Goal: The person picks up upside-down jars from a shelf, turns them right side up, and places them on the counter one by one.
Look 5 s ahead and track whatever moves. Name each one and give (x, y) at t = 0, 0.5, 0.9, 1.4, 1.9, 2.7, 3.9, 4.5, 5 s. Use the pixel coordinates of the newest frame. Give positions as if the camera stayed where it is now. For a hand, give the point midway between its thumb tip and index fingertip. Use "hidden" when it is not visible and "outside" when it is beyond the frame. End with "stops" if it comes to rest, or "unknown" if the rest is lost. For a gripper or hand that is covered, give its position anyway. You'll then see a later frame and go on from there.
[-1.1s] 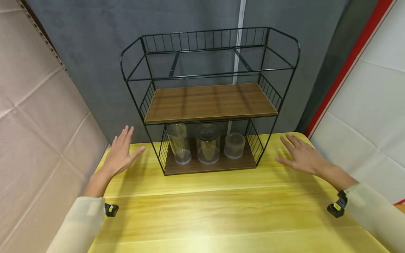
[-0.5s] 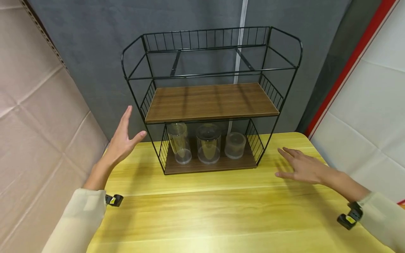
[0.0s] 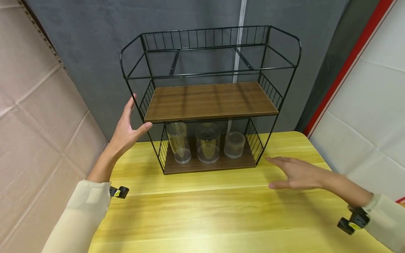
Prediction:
short frosted plastic jar: (235, 145) (235, 145) (235, 145) (233, 145) (233, 145) (233, 145) (232, 155) (220, 159) (206, 161)
left hand: (141, 108) (147, 104) (152, 103) (153, 103) (152, 104) (152, 103) (136, 114) (135, 135) (174, 156)
right hand: (268, 172) (248, 160) (237, 149) (232, 142) (232, 140) (232, 140) (230, 153) (221, 155) (210, 157)

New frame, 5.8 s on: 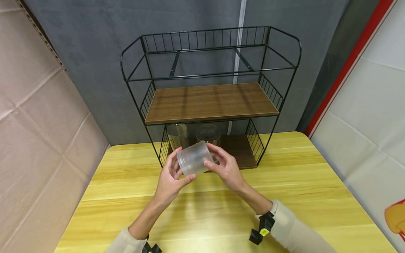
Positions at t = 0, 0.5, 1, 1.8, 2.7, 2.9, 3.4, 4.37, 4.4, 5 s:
short frosted plastic jar: (195, 159) (192, 160) (178, 163) (163, 182) (161, 185) (160, 185) stops
left hand: (188, 162) (182, 162) (170, 164) (162, 180) (160, 181) (159, 182) (159, 183) (176, 165) (178, 164) (196, 153)
right hand: (204, 155) (208, 157) (231, 157) (281, 126) (275, 100) (272, 99) (269, 100) stops

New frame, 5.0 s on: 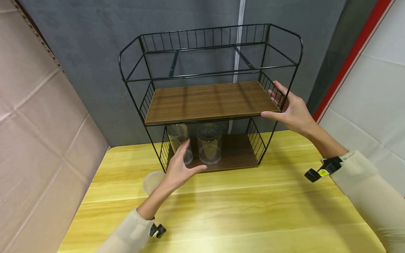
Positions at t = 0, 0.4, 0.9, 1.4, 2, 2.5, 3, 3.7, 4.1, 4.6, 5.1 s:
wide clear plastic jar: (209, 144) (209, 144) (209, 144) (211, 144) (213, 144) (217, 148) (223, 152) (227, 152) stops
left hand: (196, 153) (204, 146) (208, 137) (208, 133) (211, 134) (215, 139) (215, 141) (206, 143) (202, 146) (197, 146) (199, 149)
right hand: (269, 97) (269, 97) (269, 97) (269, 97) (269, 97) (271, 98) (277, 108) (277, 131) (259, 154) (250, 158) (251, 156)

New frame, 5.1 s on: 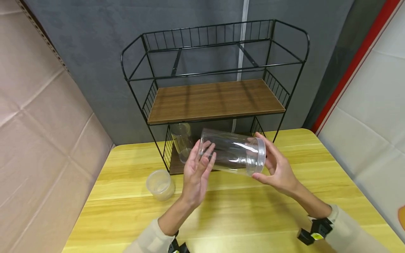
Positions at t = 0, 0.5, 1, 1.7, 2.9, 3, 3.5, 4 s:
wide clear plastic jar: (232, 151) (235, 151) (239, 151) (261, 154) (286, 168) stops
left hand: (202, 148) (191, 147) (155, 133) (144, 106) (157, 103) stops
right hand: (255, 155) (260, 152) (266, 150) (279, 150) (289, 159) (289, 159) (286, 159) (285, 158)

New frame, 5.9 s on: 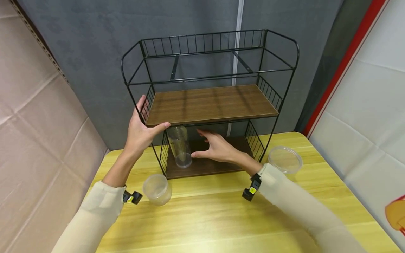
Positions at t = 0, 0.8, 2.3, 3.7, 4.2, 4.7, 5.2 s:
tall narrow clear plastic jar: (180, 147) (180, 146) (189, 151) (217, 150) (217, 151) (215, 151) (212, 153)
left hand: (155, 108) (154, 108) (143, 114) (191, 161) (198, 163) (193, 160) (187, 152)
right hand: (193, 142) (179, 134) (185, 137) (233, 138) (244, 139) (245, 141) (265, 131)

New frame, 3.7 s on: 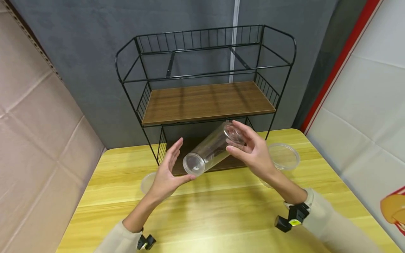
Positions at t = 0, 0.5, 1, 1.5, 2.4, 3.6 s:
tall narrow clear plastic jar: (214, 148) (214, 149) (212, 149) (209, 152) (202, 162) (205, 174)
left hand: (188, 159) (195, 161) (190, 158) (184, 150) (197, 153) (209, 166)
right hand: (231, 136) (241, 137) (242, 138) (262, 129) (274, 102) (265, 96)

